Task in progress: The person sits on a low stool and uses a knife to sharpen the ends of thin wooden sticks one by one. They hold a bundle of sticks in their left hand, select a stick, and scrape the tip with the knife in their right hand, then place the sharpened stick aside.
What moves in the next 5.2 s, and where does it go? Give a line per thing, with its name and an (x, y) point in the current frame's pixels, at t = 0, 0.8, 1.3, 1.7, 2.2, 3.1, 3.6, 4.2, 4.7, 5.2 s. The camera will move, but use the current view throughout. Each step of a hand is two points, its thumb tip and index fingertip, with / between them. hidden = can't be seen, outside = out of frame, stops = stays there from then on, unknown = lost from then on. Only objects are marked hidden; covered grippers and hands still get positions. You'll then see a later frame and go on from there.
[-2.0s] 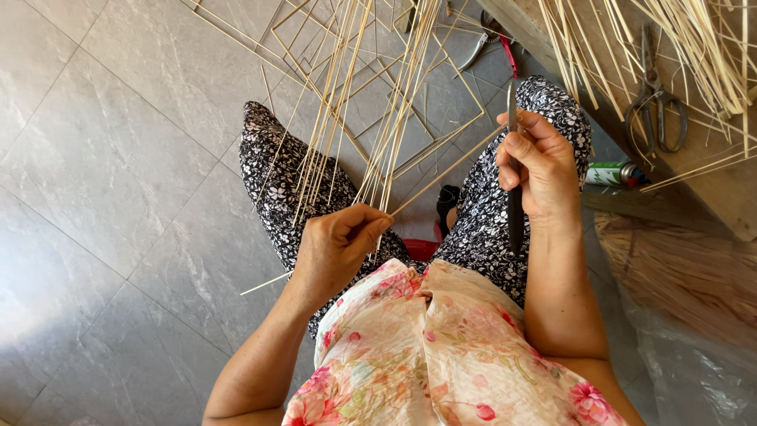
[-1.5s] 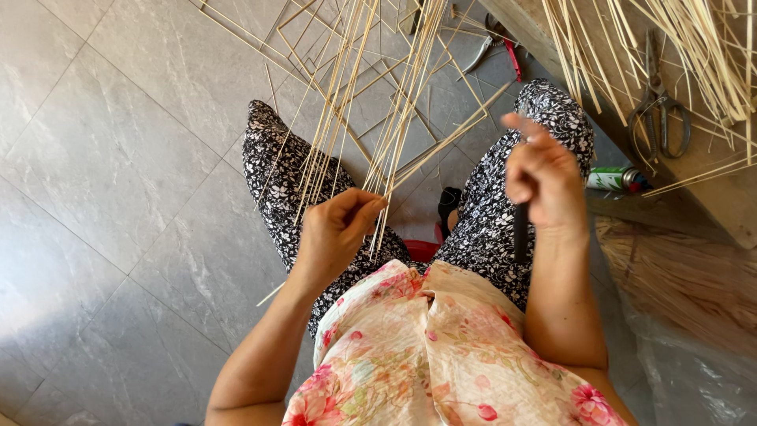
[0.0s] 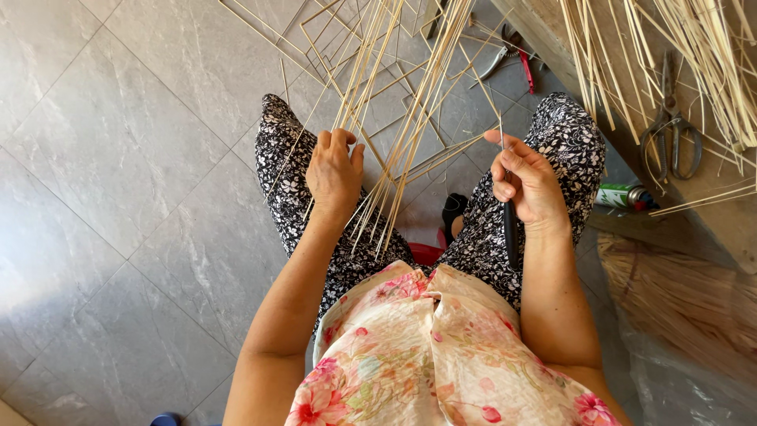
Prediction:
black-handled knife: (506, 195) (490, 199) (460, 214) (481, 200) (471, 209) (474, 210) (517, 181) (609, 157) (463, 249) (481, 200)
thin wooden stick: hidden (413, 124) (462, 160) (458, 178) (476, 152) (500, 131) (496, 161) (460, 163) (381, 148) (399, 151)
small bundle of thin wooden sticks: (361, 77) (367, 100) stops
left hand: (361, 146)/(349, 142) (374, 169)/(376, 175) (412, 207)/(407, 209) (412, 227)/(408, 227) (409, 227)/(404, 229) (429, 232)/(428, 231) (404, 246)/(402, 247) (379, 243)/(379, 244) (361, 141)/(363, 129) (428, 201)/(437, 187)
right hand: (508, 150)/(491, 137) (481, 166)/(474, 142) (442, 199)/(428, 183) (462, 186)/(454, 173) (452, 196)/(444, 185) (455, 197)/(449, 188) (508, 159)/(501, 152) (631, 110)/(622, 109) (448, 237)/(424, 213) (479, 176)/(465, 134)

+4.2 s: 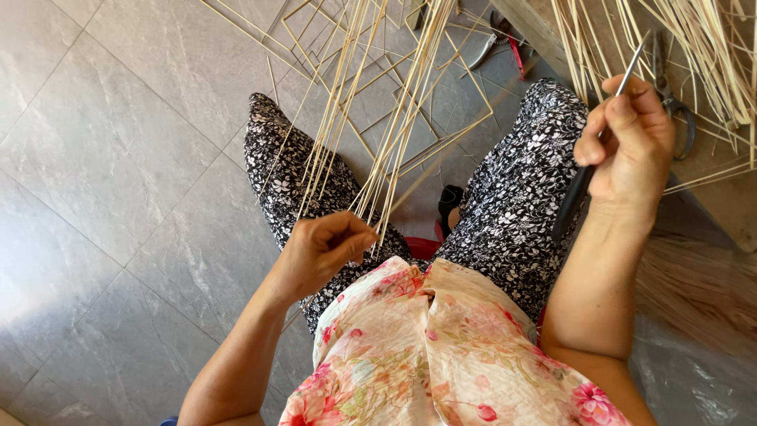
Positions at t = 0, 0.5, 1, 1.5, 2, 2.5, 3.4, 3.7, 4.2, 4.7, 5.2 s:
black-handled knife: (600, 140) (455, 240) (470, 189) (464, 190) (454, 191) (470, 179) (508, 159) (521, 155) (526, 160) (523, 157) (518, 160)
thin wooden stick: (450, 154) (366, 142) (386, 145) (420, 162) (424, 169) (411, 192) (400, 208) (397, 212) (373, 138) (406, 94) hidden
small bundle of thin wooden sticks: (338, 95) (338, 95) (338, 95) (338, 95) (338, 95) (338, 95) (338, 95) (338, 95) (338, 95) (338, 95) (341, 45)
left hand: (372, 238)/(372, 240) (344, 135)/(346, 123) (417, 193)/(427, 178) (392, 177)/(395, 171) (398, 195)/(397, 187) (394, 209)/(394, 203) (388, 222)/(387, 214) (386, 224)/(386, 216) (367, 141)/(370, 135) (407, 95)/(398, 90) (357, 109)/(344, 110)
right hand: (619, 90)/(610, 89) (439, 228)/(414, 206) (467, 165)/(452, 124) (454, 170)/(440, 131) (435, 179)/(429, 154) (455, 162)/(448, 149) (501, 131)/(495, 121) (518, 125)/(513, 115) (531, 117)/(520, 95) (528, 116)/(515, 97) (521, 117)/(508, 101)

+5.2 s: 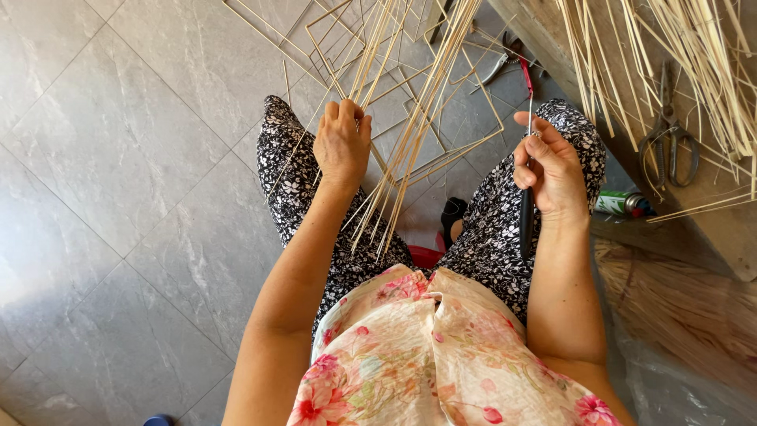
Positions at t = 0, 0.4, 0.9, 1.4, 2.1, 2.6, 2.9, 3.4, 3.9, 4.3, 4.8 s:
black-handled knife: (528, 176) (529, 177) (528, 177) (544, 196) (552, 209) (497, 211) (485, 225) (505, 207) (547, 188) (627, 166) (481, 227)
thin wooden stick: hidden hidden hidden hidden (421, 124) (421, 157) (513, 134) (512, 148) (510, 168) (481, 178) (520, 130)
small bundle of thin wooden sticks: (369, 59) (369, 61) (369, 58) (383, 41) (377, 104) stops
left hand: (370, 117)/(357, 117) (363, 113)/(354, 115) (364, 114)/(355, 117) (391, 132)/(387, 119) (411, 159)/(412, 154) (403, 189)/(406, 183) (430, 214)/(432, 207) (425, 233)/(428, 225) (405, 251)/(409, 244) (388, 251)/(390, 248) (422, 219)/(422, 217)
right hand: (533, 135)/(521, 118) (535, 137)/(521, 120) (535, 136)/(521, 120) (552, 160)/(541, 139) (556, 166)/(553, 148) (487, 180)/(478, 143) (467, 208)/(454, 173) (487, 190)/(476, 178) (540, 162)/(528, 150) (638, 121)/(628, 109) (466, 211)/(450, 183)

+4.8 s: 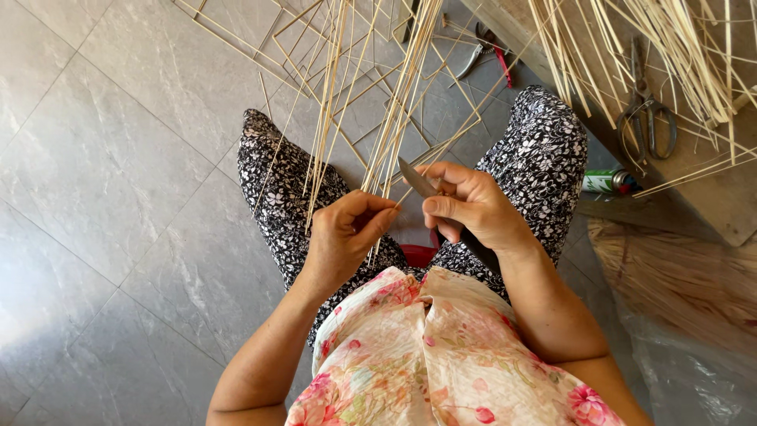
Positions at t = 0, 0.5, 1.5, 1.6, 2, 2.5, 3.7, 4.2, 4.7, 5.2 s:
black-handled knife: (448, 214) (531, 159) (530, 162) (534, 163) (496, 190) (459, 197) (440, 213) (478, 182) (452, 210) (464, 191)
thin wooden stick: (475, 115) (464, 148) (470, 143) (466, 142) (414, 128) (441, 151) (432, 158) (437, 155) (443, 152) (444, 155)
left hand: (390, 212)/(391, 210) (357, 239)/(360, 235) (360, 243)/(365, 236) (359, 238)/(363, 232) (366, 210)/(375, 205) (383, 215)/(391, 213) (389, 209)/(396, 207) (389, 216)/(398, 215) (388, 212)/(392, 213) (394, 212)/(396, 213)
right hand: (432, 200)/(414, 175) (525, 133)/(528, 84) (531, 133)/(534, 82) (540, 130)/(542, 80) (491, 158)/(475, 118) (441, 174)/(426, 157) (421, 199)/(404, 178) (469, 154)/(458, 140) (433, 191)/(418, 171) (447, 173)/(435, 158)

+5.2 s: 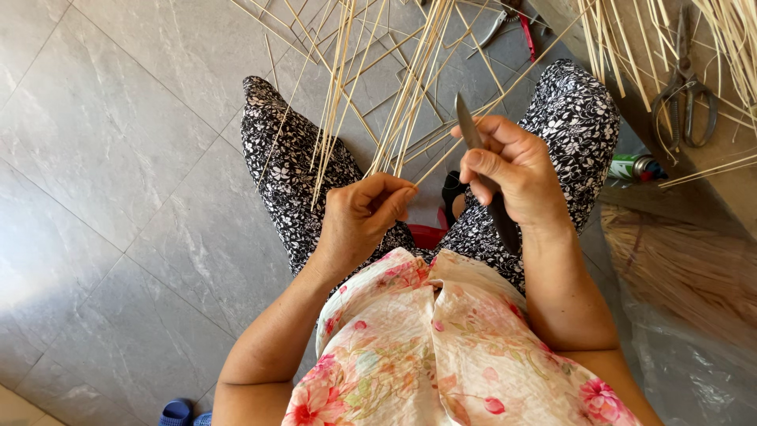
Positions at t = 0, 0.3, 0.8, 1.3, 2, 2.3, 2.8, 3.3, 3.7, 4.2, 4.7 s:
black-handled knife: (486, 173) (467, 190) (470, 186) (487, 168) (478, 172) (475, 169) (474, 169) (469, 166) (504, 210) (539, 241) (510, 197)
thin wooden stick: (467, 133) (465, 128) (465, 127) (460, 137) (388, 112) hidden hidden hidden hidden hidden hidden
thin wooden stick: hidden hidden hidden hidden hidden hidden hidden hidden (493, 92) (573, 166) (546, 109)
small bundle of thin wooden sticks: (334, 89) (334, 89) (334, 89) (334, 89) (334, 89) (320, 71) (330, 35) (314, 25) (380, 70) stops
left hand: (409, 192)/(410, 193) (404, 191)/(406, 189) (407, 186)/(409, 188) (394, 198)/(395, 199) (351, 196)/(346, 197) (340, 159)/(330, 153) (342, 116)/(327, 115) (350, 126)/(340, 129) (436, 166)/(442, 157) (505, 209)/(510, 208) (457, 190)/(455, 185)
right hand: (470, 153)/(457, 136) (446, 173)/(432, 155) (449, 167)/(438, 150) (474, 144)/(464, 129) (470, 139)/(460, 120) (467, 135)/(453, 118) (466, 134)/(451, 119) (460, 134)/(445, 118) (495, 181)/(480, 153) (533, 213)/(523, 188) (495, 176)/(482, 161)

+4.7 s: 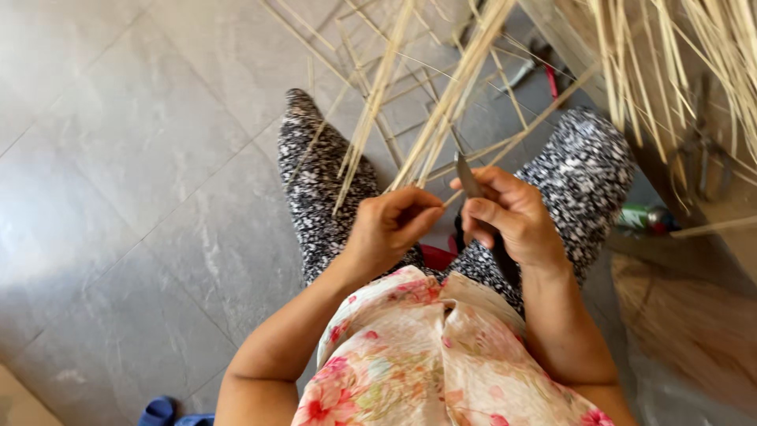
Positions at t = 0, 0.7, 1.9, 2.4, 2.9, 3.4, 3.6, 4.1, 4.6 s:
black-handled knife: (486, 220) (513, 179) (603, 169) (469, 220) (461, 224) (511, 196) (532, 187) (598, 170) (504, 212)
thin wooden stick: (515, 142) (493, 148) (453, 129) (510, 132) (503, 133) (503, 153) (495, 169) (463, 149) (417, 113)
left hand: (437, 214)/(437, 209) (392, 233)/(394, 230) (351, 231)/(356, 231) (413, 218)/(413, 216) (404, 227)/(402, 223) (384, 247)/(382, 243) (376, 252)/(373, 249) (355, 235)/(360, 233) (393, 173)/(398, 172)
right hand: (472, 201)/(460, 187) (503, 154)/(491, 141) (618, 135)/(609, 110) (451, 204)/(436, 183) (446, 206)/(433, 195) (506, 172)/(492, 161) (535, 158)/(522, 147) (623, 130)/(627, 103) (497, 179)/(490, 143)

